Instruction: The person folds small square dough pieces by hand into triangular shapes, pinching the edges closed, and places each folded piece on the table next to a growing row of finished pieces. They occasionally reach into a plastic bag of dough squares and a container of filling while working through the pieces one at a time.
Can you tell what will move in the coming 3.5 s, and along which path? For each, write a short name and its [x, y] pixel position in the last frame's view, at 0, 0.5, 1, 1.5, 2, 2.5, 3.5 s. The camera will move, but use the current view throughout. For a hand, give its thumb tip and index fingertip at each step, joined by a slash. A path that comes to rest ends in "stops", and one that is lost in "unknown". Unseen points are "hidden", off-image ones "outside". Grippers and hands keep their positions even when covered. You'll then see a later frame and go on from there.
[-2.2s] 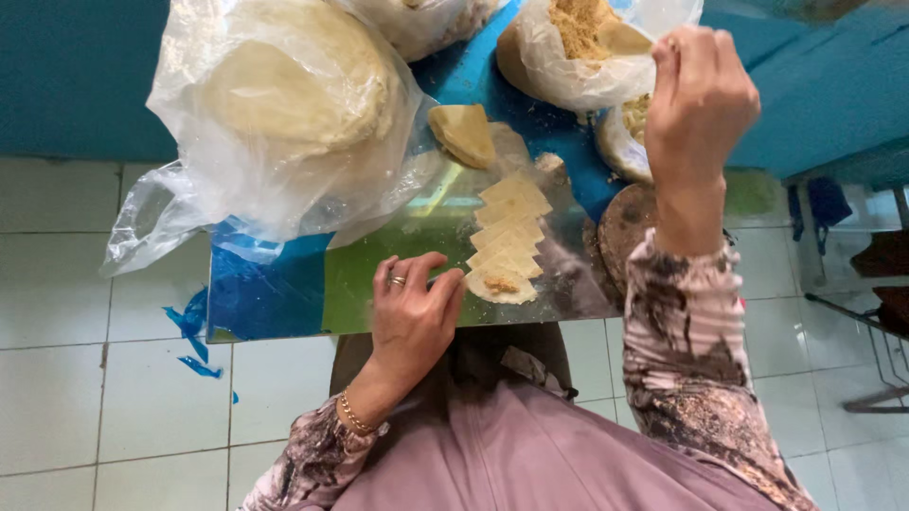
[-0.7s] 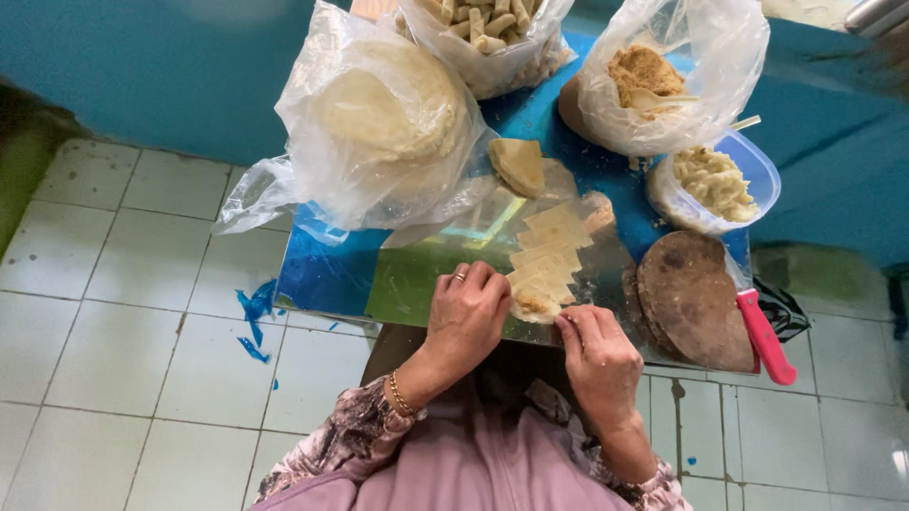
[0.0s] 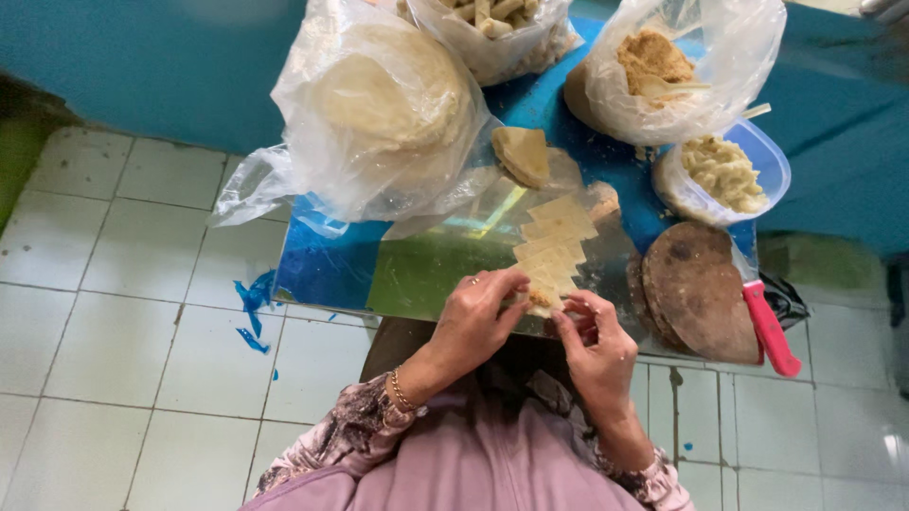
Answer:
thin dough wrapper piece: [541, 299] [531, 303] [534, 301] [534, 301] [534, 311] [530, 314] [531, 321]
left hand: [525, 303]/[522, 282] [513, 302]/[513, 289] [511, 314]/[521, 304] [516, 311]/[520, 310] [522, 314]/[519, 304] [522, 334]/[521, 325] [526, 330]/[528, 305]
right hand: [557, 314]/[573, 294] [549, 318]/[558, 302] [536, 320]/[546, 301] [543, 328]/[534, 310] [540, 327]/[538, 316] [535, 327]/[533, 323] [546, 330]/[549, 322]

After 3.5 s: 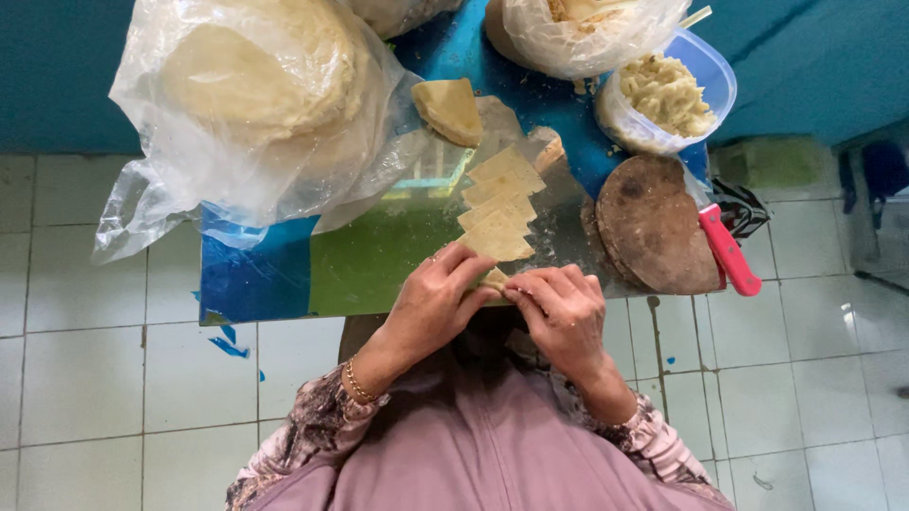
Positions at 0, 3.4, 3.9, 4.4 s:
plastic bag of small dough rolls: [405, 13] hidden outside outside

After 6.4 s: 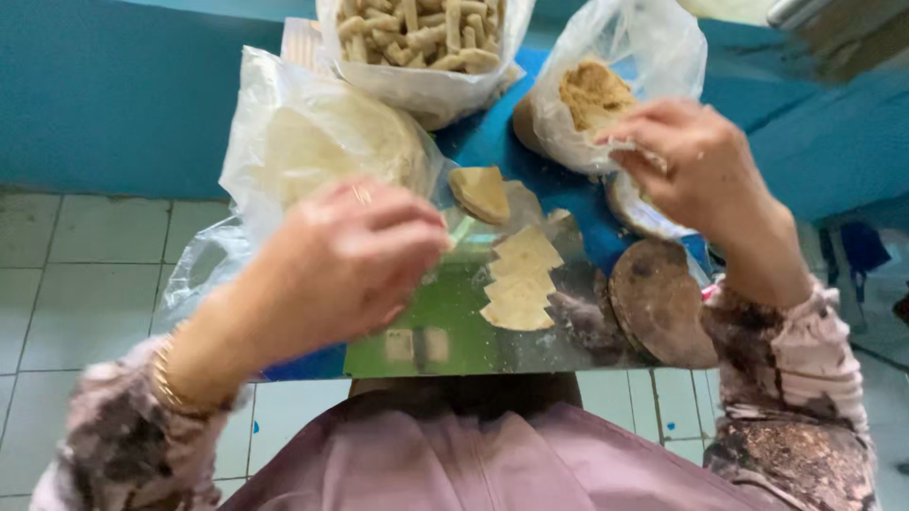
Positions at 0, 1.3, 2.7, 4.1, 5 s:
left hand: [415, 264]/[425, 252] [485, 335]/[489, 325] [481, 340]/[486, 327] [602, 347]/[639, 321] [484, 329]/[492, 315]
right hand: [611, 157]/[603, 142] [649, 146]/[661, 142] [702, 206]/[703, 208] [678, 260]/[672, 242] [685, 233]/[668, 210]

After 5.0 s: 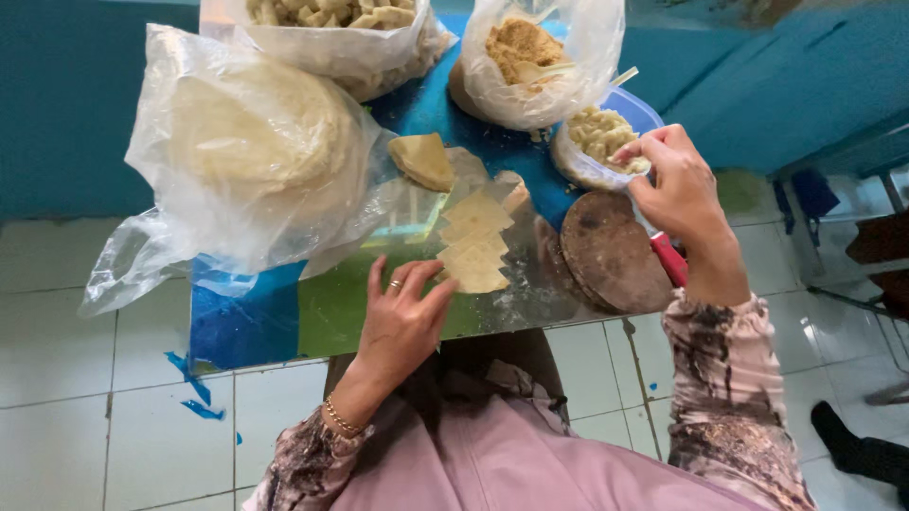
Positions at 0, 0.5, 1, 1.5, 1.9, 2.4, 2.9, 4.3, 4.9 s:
small plastic spoon: [543, 70] [543, 70] [544, 95] [545, 116] [494, 268] [491, 263] [558, 146] [547, 66] [547, 66]
left hand: [446, 299]/[452, 284] [449, 307]/[455, 290] [454, 310]/[457, 290] [444, 290]/[448, 276] [454, 293]/[469, 270] [459, 297]/[474, 272] [457, 294]/[460, 276] [458, 294]/[464, 282] [462, 297]/[464, 296]
right hand: [630, 183]/[612, 161] [523, 274]/[497, 252] [553, 56]/[552, 58] [580, 115]/[568, 118] [520, 251]/[513, 248] [515, 255]/[509, 248] [599, 137]/[589, 139] [489, 296]/[489, 275] [486, 298]/[483, 292]

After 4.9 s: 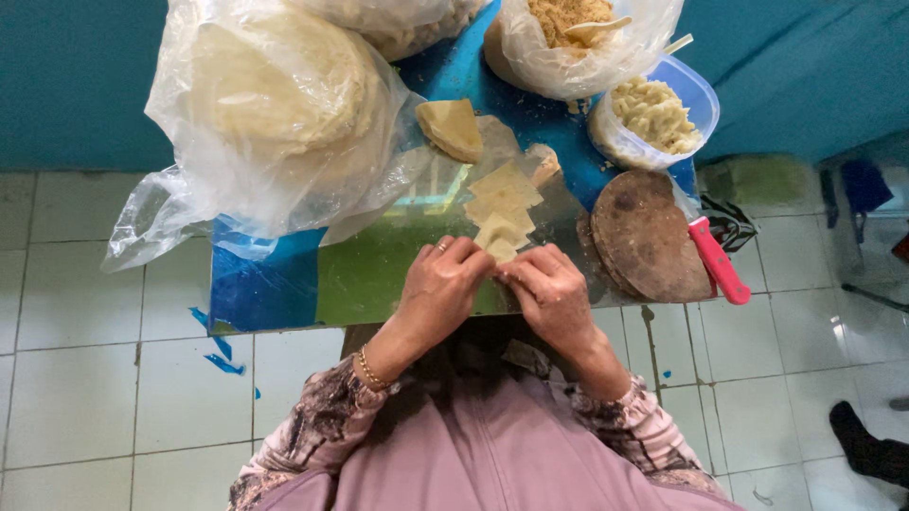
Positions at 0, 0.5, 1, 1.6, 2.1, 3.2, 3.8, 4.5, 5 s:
small plastic spoon: [594, 28] [594, 28] [594, 28] [594, 28] [594, 28] hidden hidden [587, 38] [557, 132]
thin dough wrapper piece: [501, 255] [502, 274] [497, 285] [501, 279] [508, 277] hidden hidden hidden hidden
left hand: [483, 274]/[485, 273] [489, 284]/[487, 280] [487, 303]/[488, 296] [487, 294]/[495, 286] [486, 288]/[496, 280] [478, 269]/[482, 244] [475, 268]/[476, 246] [474, 264]/[474, 245] [466, 247]/[470, 230]
right hand: [507, 277]/[504, 271] [505, 291]/[508, 283] [503, 295]/[508, 290] [507, 284]/[508, 280] [523, 280]/[515, 267] outside [616, 16]/[617, 22] [617, 14]/[619, 23] [599, 128]/[593, 128]

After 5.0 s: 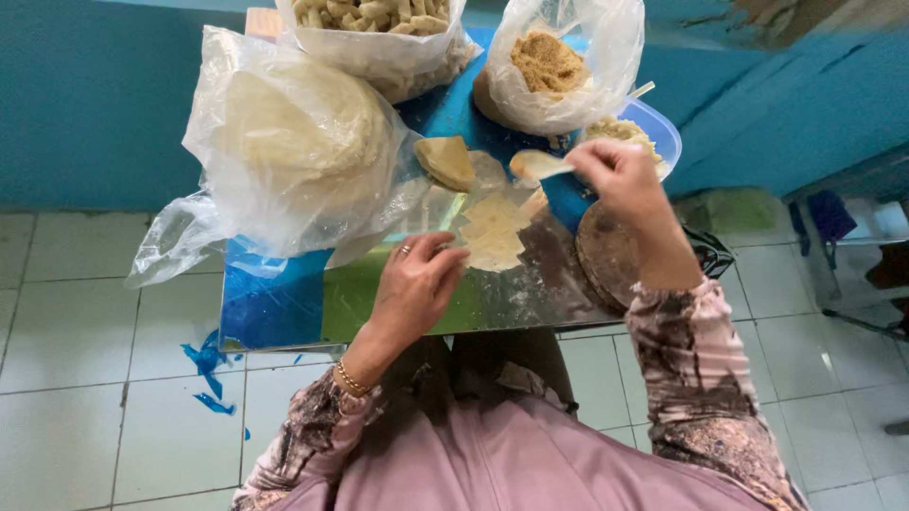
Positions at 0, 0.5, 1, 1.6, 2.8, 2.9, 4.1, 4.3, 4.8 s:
small plastic spoon: [540, 166] [506, 242] [519, 235] [560, 84] stops
thin dough wrapper piece: [493, 254] [493, 254] [493, 254] [493, 254] [491, 251] [492, 251] [489, 294] stops
left hand: [460, 270]/[464, 255] [475, 270]/[491, 252] [473, 271]/[480, 251] [462, 260]/[452, 255] [466, 270]/[477, 258] [466, 266]/[479, 254] [474, 318]/[479, 311] [480, 307]/[477, 306] [472, 310]/[481, 306]
right hand: [577, 162]/[573, 162] [541, 249]/[530, 235] [554, 233]/[544, 223] [568, 118]/[574, 112] [497, 276]/[495, 255] [497, 270]/[491, 253] [493, 311]/[502, 304] [494, 309]/[496, 302] [537, 271]/[536, 242]

